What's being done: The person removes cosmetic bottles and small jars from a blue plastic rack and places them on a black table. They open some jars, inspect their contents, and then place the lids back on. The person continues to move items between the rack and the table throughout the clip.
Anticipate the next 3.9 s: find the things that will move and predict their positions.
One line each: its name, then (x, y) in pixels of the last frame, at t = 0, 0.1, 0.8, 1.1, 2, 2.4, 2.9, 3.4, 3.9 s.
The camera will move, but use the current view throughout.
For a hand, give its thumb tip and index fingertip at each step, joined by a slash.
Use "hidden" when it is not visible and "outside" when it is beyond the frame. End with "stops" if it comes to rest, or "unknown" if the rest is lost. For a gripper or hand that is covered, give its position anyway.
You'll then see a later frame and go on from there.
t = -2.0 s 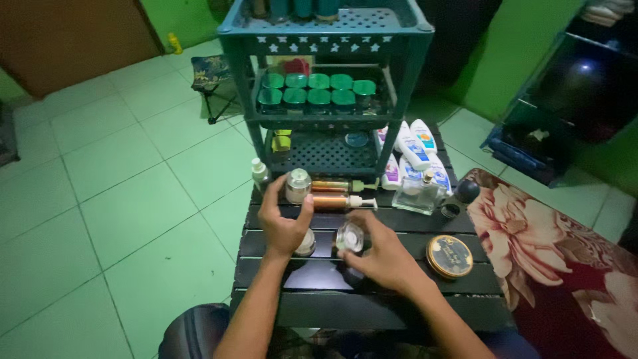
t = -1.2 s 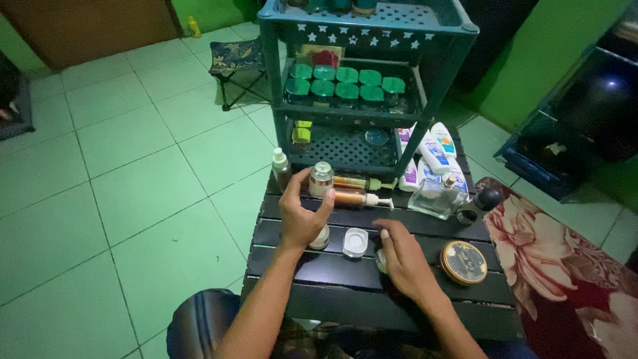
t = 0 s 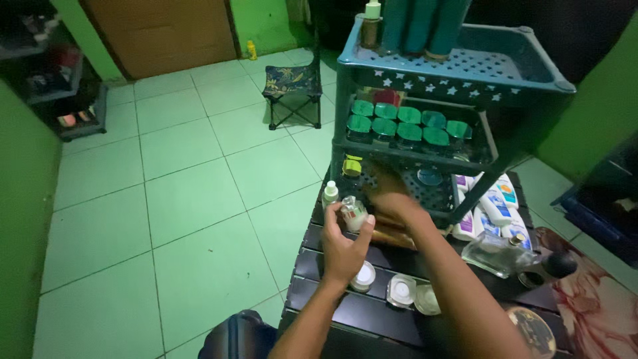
frosted jar with silver collar: (353, 213) (354, 213) (354, 211) (357, 214) (362, 217) (363, 216) (367, 218) (363, 206) (336, 222)
square jar with yellow lid: (352, 169) (352, 169) (364, 171) (379, 174) (479, 266) (462, 276) (458, 273) (387, 268) (334, 267)
left hand: (371, 219)/(352, 207) (371, 218)/(350, 206) (372, 218)/(353, 206) (373, 219)/(352, 206) (378, 222)/(359, 209) (381, 222)/(362, 212) (382, 226)/(365, 211) (378, 218)/(358, 197) (349, 234)/(333, 207)
right hand: (361, 186)/(363, 160) (356, 184)/(360, 162) (355, 182)/(370, 178) (368, 184)/(384, 170) (471, 278)/(493, 265) (448, 285)/(477, 273) (444, 280)/(468, 258) (383, 288)/(393, 248) (334, 279)/(342, 257)

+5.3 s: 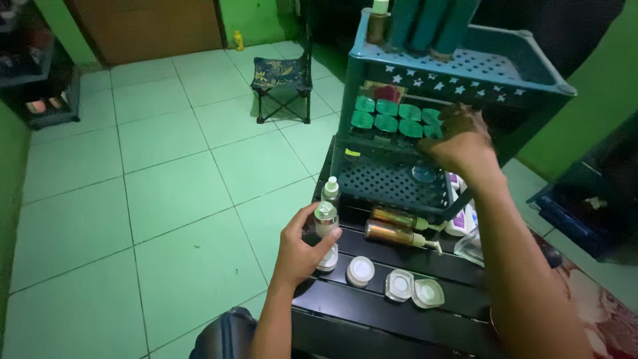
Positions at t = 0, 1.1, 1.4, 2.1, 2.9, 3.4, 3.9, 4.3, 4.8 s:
frosted jar with silver collar: (326, 219) (326, 221) (325, 222) (326, 223) (330, 225) (353, 236) (360, 240) (359, 241) (364, 230)
clear square cream jar: (428, 293) (428, 293) (428, 293) (428, 293) (445, 293) (443, 286) stops
square jar with green lid: (434, 134) (439, 258) (427, 258) (420, 267) (414, 268) stops
square jar with green lid: (455, 132) (455, 132) (455, 132) (455, 132) (455, 132) (455, 132) (450, 128) (447, 125) (471, 128)
left hand: (339, 232)/(324, 206) (338, 234)/(323, 208) (338, 235)/(323, 208) (340, 236)/(325, 209) (342, 240)/(329, 210) (363, 256)/(352, 217) (368, 257)/(357, 220) (368, 258)/(357, 221) (376, 247)/(360, 212)
right hand: (421, 144)/(440, 114) (430, 269)/(443, 246) (419, 272)/(431, 252) (423, 285)/(427, 261) (429, 299)/(448, 274) (438, 230)/(456, 211) (429, 140)/(436, 130) (433, 133)/(449, 124) (463, 153)/(486, 124)

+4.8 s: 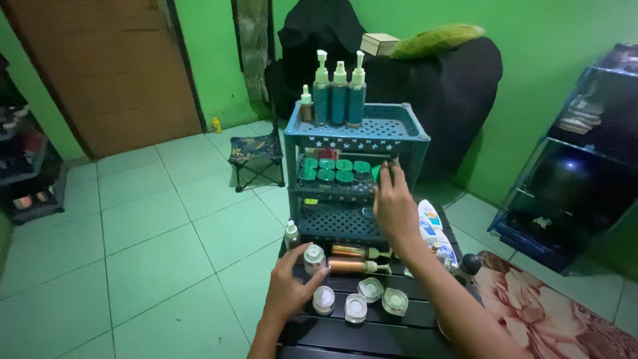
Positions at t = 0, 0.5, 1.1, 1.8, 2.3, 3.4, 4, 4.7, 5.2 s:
frosted jar with silver collar: (314, 259) (324, 276) (313, 293) (314, 297) (320, 298) (314, 291) (355, 300) (364, 296) (366, 298)
square jar with green lid: (379, 174) (404, 258) (375, 323) (373, 321) stops
square jar with green lid: (344, 178) (344, 178) (344, 178) (344, 178) (344, 178) (355, 175) (393, 273) (393, 295) (391, 296)
left hand: (325, 271)/(310, 246) (337, 287)/(323, 263) (326, 301)/(308, 280) (327, 303)/(308, 281) (332, 304)/(315, 279) (326, 296)/(301, 277) (365, 311)/(351, 284) (362, 310)/(363, 285) (361, 314)/(363, 286)
right hand: (376, 191)/(386, 170) (406, 267)/(414, 259) (367, 341)/(379, 309) (370, 339)/(380, 319) (370, 309)/(380, 293) (347, 175)/(364, 167) (395, 279)/(402, 259) (385, 306)/(397, 281) (384, 308)/(395, 282)

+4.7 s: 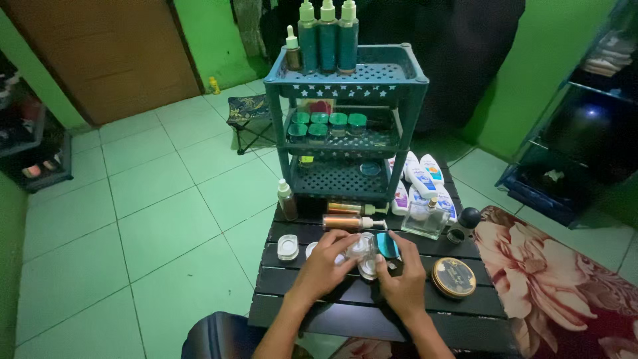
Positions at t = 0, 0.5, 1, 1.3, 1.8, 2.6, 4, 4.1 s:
square jar with green lid: (388, 246) (386, 247) (388, 248) (380, 234) (335, 219) (338, 237) stops
left hand: (357, 261)/(358, 237) (355, 264)/(358, 238) (311, 266)/(310, 238) (333, 251)/(331, 227) (340, 233)/(333, 203) (342, 247)/(342, 228) (330, 206)/(324, 197) (332, 201)/(326, 190)
right hand: (380, 256)/(392, 232) (379, 258)/(391, 233) (382, 256)/(393, 235) (378, 250)/(396, 220) (371, 229)/(370, 213) (391, 267)/(400, 243) (364, 221)/(375, 197) (359, 174)/(364, 157)

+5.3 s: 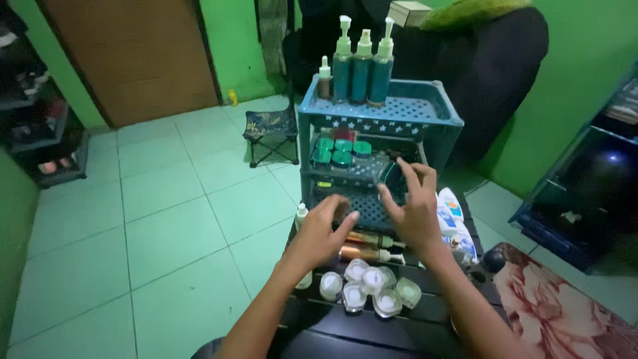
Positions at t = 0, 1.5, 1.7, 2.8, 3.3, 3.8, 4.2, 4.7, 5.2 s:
square jar with green lid: (392, 174) (371, 320) stops
square jar with green lid: (362, 151) (362, 151) (362, 151) (362, 151) (362, 151) (362, 151) (369, 149) (353, 214) (311, 306)
left hand: (355, 218)/(345, 205) (369, 342)/(361, 319) (369, 341)/(359, 319) (351, 304)/(343, 294) (350, 192)/(339, 172) (346, 171)/(342, 171) (346, 174)/(341, 164) (347, 224)/(346, 205) (322, 318)/(309, 293)
right hand: (383, 190)/(402, 161) (378, 335)/(386, 320) (379, 335)/(387, 319) (386, 305)/(398, 306) (364, 171)/(371, 156) (354, 156)/(366, 141) (361, 165)/(372, 150) (355, 234)/(362, 200) (354, 264)/(352, 242)

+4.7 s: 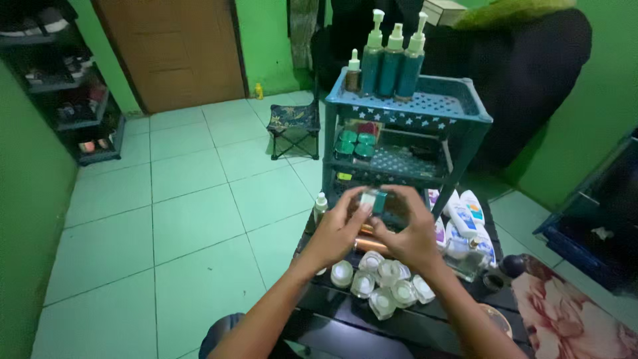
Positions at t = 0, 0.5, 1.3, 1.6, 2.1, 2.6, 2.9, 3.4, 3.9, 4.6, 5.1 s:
square jar with green lid: (373, 202) (324, 288) (324, 297) stops
square jar with yellow lid: (344, 177) (344, 177) (344, 177) (344, 177) (352, 185) (360, 193) (356, 205) (416, 285) (409, 321) (399, 309) (400, 311)
left hand: (366, 210)/(366, 193) (335, 299)/(324, 275) (338, 248)/(316, 227) (341, 228)/(325, 214) (340, 228)/(327, 215) (341, 234)/(327, 220) (342, 242)/(329, 225) (346, 256)/(335, 241) (356, 264)/(345, 248) (358, 269)/(347, 253) (365, 254)/(354, 238)
right hand: (373, 221)/(383, 188) (370, 249)/(370, 228) (363, 209)/(367, 197) (345, 202)/(354, 195) (336, 190)/(340, 178) (351, 205)/(363, 193) (348, 214)/(359, 199) (411, 295)/(418, 274) (404, 338)/(417, 316) (398, 326)/(408, 305) (405, 310)/(418, 293)

